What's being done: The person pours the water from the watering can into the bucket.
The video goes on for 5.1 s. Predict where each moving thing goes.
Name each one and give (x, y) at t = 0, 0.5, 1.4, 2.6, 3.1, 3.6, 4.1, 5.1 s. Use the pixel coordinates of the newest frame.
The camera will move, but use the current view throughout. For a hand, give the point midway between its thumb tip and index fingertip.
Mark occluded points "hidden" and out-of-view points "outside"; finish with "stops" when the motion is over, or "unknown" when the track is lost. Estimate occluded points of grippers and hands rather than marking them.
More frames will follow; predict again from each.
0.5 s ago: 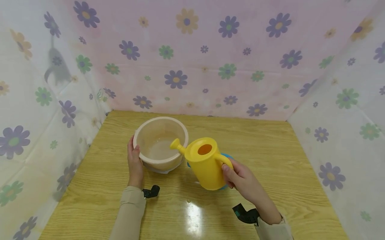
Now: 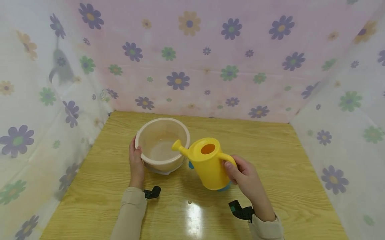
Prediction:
yellow watering can: (209, 163) (209, 160) (209, 158) (212, 155) (211, 153) (210, 154) (208, 153) (208, 151)
right hand: (229, 167) (228, 159) (231, 157) (235, 155) (233, 154) (231, 157) (229, 156) (229, 150)

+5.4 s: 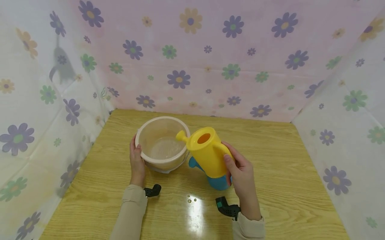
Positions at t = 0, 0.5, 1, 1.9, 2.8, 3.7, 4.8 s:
yellow watering can: (208, 152) (204, 154) (202, 154) (200, 152) (198, 151) stops
right hand: (229, 150) (225, 152) (221, 150) (217, 144) (213, 143) (211, 143) (210, 142)

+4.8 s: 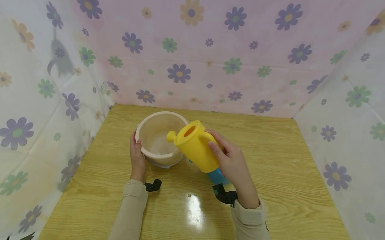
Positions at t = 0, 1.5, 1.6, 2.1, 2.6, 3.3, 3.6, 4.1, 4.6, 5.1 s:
right hand: (211, 138) (209, 137) (209, 137) (209, 137) (209, 137) (208, 136) (208, 136) (208, 133) stops

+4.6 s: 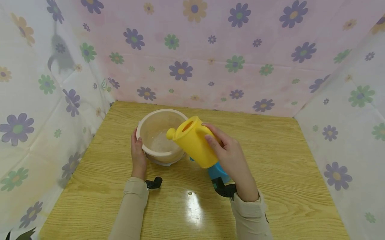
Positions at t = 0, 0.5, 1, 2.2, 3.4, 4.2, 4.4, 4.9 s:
yellow watering can: (196, 142) (195, 141) (195, 141) (195, 141) (194, 141) (192, 138) (191, 137) (189, 136)
right hand: (209, 132) (207, 132) (207, 132) (207, 131) (205, 130) (202, 125) (201, 124) (198, 122)

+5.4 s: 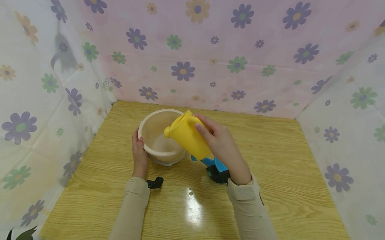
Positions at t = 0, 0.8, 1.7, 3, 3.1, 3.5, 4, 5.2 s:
yellow watering can: (189, 135) (188, 134) (188, 134) (189, 134) (189, 134) (190, 134) (193, 136) (216, 136)
right hand: (198, 121) (195, 119) (194, 119) (196, 119) (196, 119) (198, 119) (202, 123) (229, 128)

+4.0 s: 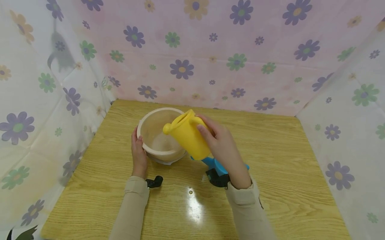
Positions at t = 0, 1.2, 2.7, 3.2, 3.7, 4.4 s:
yellow watering can: (191, 135) (215, 135) (230, 125) (229, 135) (232, 138) (227, 136)
right hand: (201, 122) (228, 127) (254, 127) (246, 137) (248, 141) (245, 139)

